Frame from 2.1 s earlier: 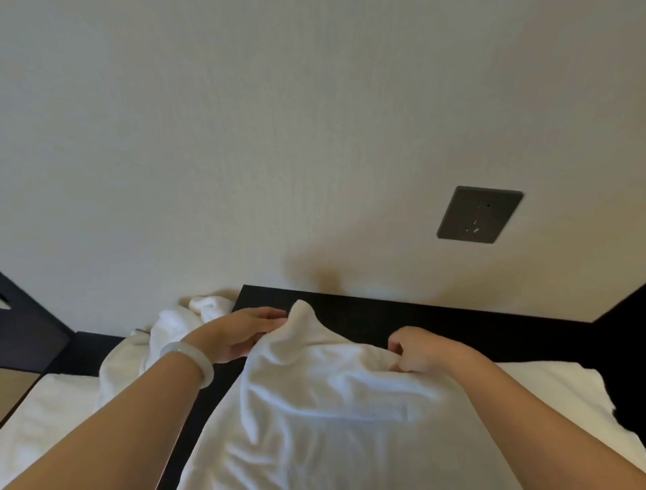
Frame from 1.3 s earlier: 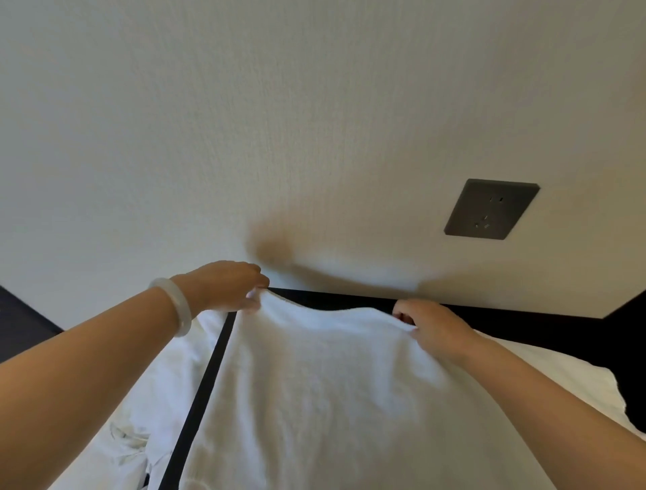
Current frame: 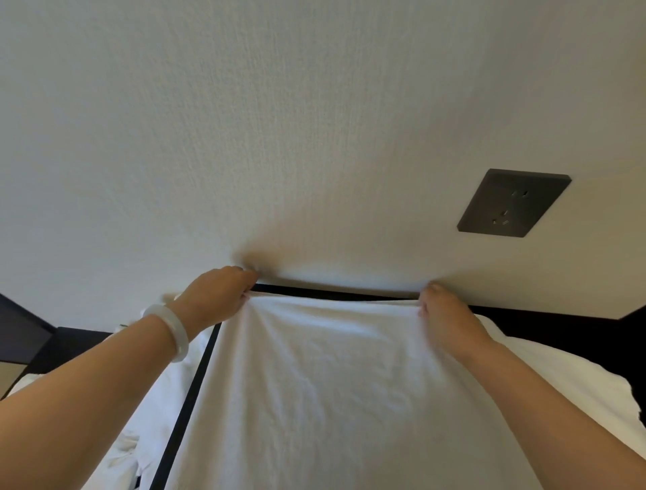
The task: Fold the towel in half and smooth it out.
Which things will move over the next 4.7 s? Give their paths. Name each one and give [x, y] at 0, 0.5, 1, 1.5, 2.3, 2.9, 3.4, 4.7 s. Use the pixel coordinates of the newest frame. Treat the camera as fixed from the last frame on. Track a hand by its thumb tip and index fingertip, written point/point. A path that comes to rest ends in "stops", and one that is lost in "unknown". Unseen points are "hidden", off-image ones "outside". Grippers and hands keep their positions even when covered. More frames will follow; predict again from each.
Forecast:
white towel: [399, 424] [388, 419] [401, 432] [398, 449] [437, 444] [446, 428] [449, 416] [438, 429]
left hand: [247, 289]/[246, 287] [251, 290]/[252, 282] [305, 355]/[303, 324] [454, 408]/[448, 372] [458, 401]/[456, 364] [465, 391]/[451, 364] [472, 399]/[470, 358] [437, 335]/[438, 322]
right hand: [422, 308]/[423, 311] [426, 313]/[425, 307] [363, 353]/[364, 320] [469, 398]/[465, 367] [614, 355]/[611, 334] [637, 337]/[628, 341] [611, 329]/[623, 338] [597, 343]/[606, 342]

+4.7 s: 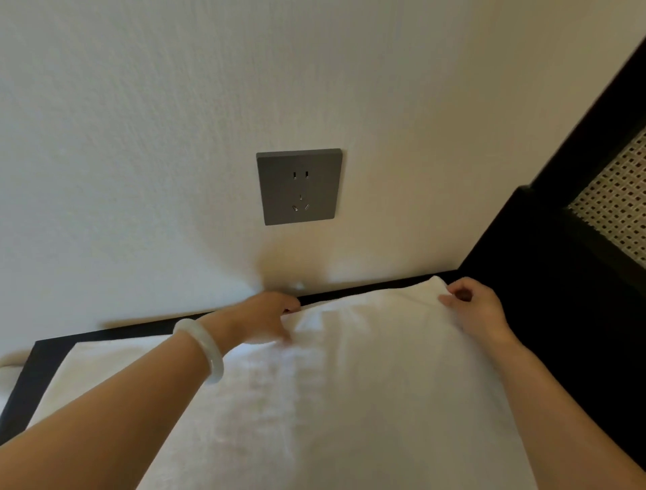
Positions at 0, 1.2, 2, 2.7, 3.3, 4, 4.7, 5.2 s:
white towel: [308, 434] [310, 460] [302, 477] outside outside [285, 489] [278, 475] [287, 474]
left hand: [293, 335]/[291, 321] [251, 308]/[242, 319] [328, 416]/[325, 368] [329, 412]/[325, 365] [251, 441]/[247, 403] [56, 364]/[48, 386] [35, 365]/[31, 361] [103, 382]/[97, 352]
right hand: [440, 297]/[445, 294] [465, 323]/[473, 317] [507, 415]/[531, 427] [525, 408]/[539, 420] [342, 386]/[359, 348] [249, 368]/[264, 334] [256, 359]/[266, 317] [398, 311]/[417, 285]

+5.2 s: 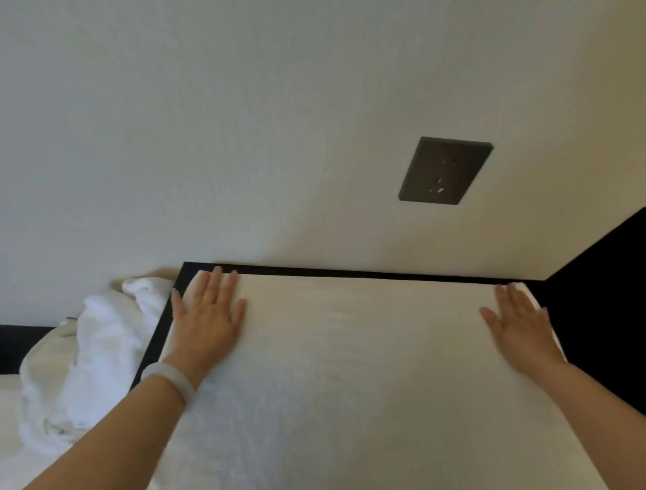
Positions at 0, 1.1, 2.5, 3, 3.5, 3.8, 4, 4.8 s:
white towel: [368, 414] [370, 422] outside outside outside outside outside [354, 464]
left hand: [238, 302]/[228, 280] [272, 311]/[255, 290] [267, 438]/[255, 383] outside/[405, 460] outside/[406, 459] outside/[346, 449] [252, 471]/[247, 409] [160, 436]/[133, 396]
right hand: [486, 305]/[504, 286] [438, 300]/[449, 276] [498, 455]/[508, 405] [570, 487]/[577, 437] outside/[603, 463] outside/[431, 457] outside/[418, 446] [275, 446]/[283, 397]

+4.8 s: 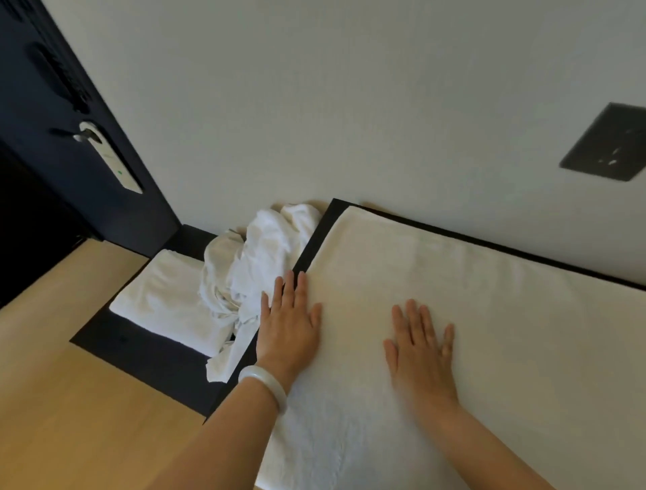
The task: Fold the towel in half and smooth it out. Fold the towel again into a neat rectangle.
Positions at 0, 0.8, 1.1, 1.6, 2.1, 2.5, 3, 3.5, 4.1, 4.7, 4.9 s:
white towel: [454, 374] [438, 339] [470, 374] [464, 403] [451, 398] [467, 405] [470, 372] [475, 376] [458, 360] [471, 371] [470, 376]
left hand: [313, 300]/[298, 271] [315, 298]/[297, 267] [318, 300]/[299, 270] [404, 369]/[408, 334] [404, 360]/[402, 325] [377, 399]/[372, 351] [409, 282]/[403, 252] [426, 338]/[419, 300] [529, 423]/[532, 384] [513, 412]/[516, 378] [426, 354]/[425, 322]
right hand: [388, 341]/[396, 314] [334, 232]/[347, 207] [418, 385]/[416, 344] [502, 388]/[505, 358] outside [597, 484]/[629, 446] [567, 333]/[590, 312] [584, 380]/[607, 359] outside [532, 406]/[540, 381] [528, 407]/[544, 378]

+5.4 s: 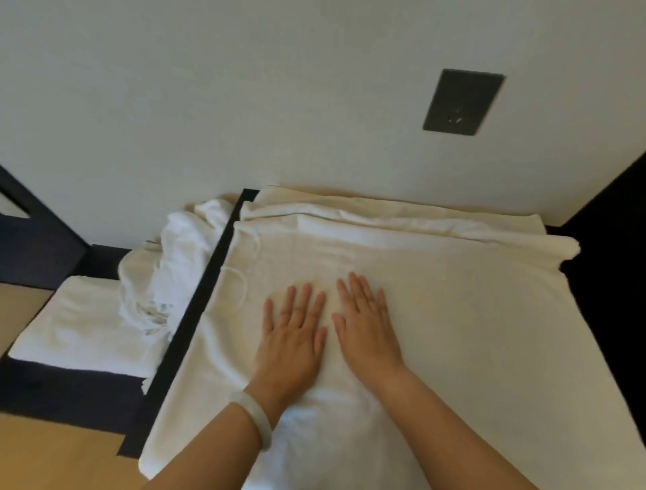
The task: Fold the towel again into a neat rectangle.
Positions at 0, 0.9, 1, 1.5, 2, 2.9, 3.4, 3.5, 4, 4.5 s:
white towel: [389, 328] [380, 329] [383, 328] [390, 295] [384, 298] [382, 303] [390, 306] [385, 304] [378, 309] [385, 301]
left hand: [320, 328]/[317, 298] [283, 349]/[272, 311] [301, 367]/[292, 326] [305, 253]/[297, 228] [337, 326]/[331, 296] [399, 351]/[400, 322] [293, 344]/[293, 308] [239, 336]/[233, 298] [207, 354]/[180, 319] [192, 343]/[215, 303]
right hand: [340, 316]/[344, 291] [401, 354]/[417, 325] [423, 367]/[436, 331] [408, 270]/[418, 245] [500, 338]/[519, 315] [426, 337]/[433, 314] [331, 334]/[335, 306] [333, 332]/[338, 303] [319, 346]/[320, 318] [338, 370]/[335, 329]

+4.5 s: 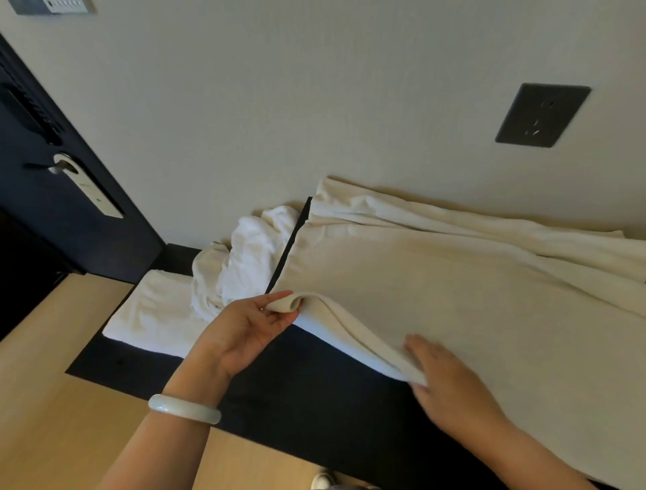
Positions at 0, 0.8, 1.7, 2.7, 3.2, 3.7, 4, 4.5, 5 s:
white towel: [459, 308] [458, 274] [454, 273] [455, 345] [450, 298] [452, 297] [450, 304] [447, 304] [447, 299]
left hand: [278, 331]/[296, 297] [326, 237]/[314, 244] [324, 239]/[311, 247] [274, 321]/[273, 339] [301, 244]/[294, 246] [295, 247]/[292, 255] [283, 305]/[277, 310] [298, 275]/[311, 260] [293, 228]/[296, 225]
right hand: [407, 373]/[402, 333] [471, 284]/[470, 284] [469, 290]/[490, 301] [534, 388]/[543, 393] [468, 267]/[471, 256] [493, 283]/[509, 287] [506, 362]/[534, 361] [449, 306]/[446, 305] [433, 309]/[419, 292]

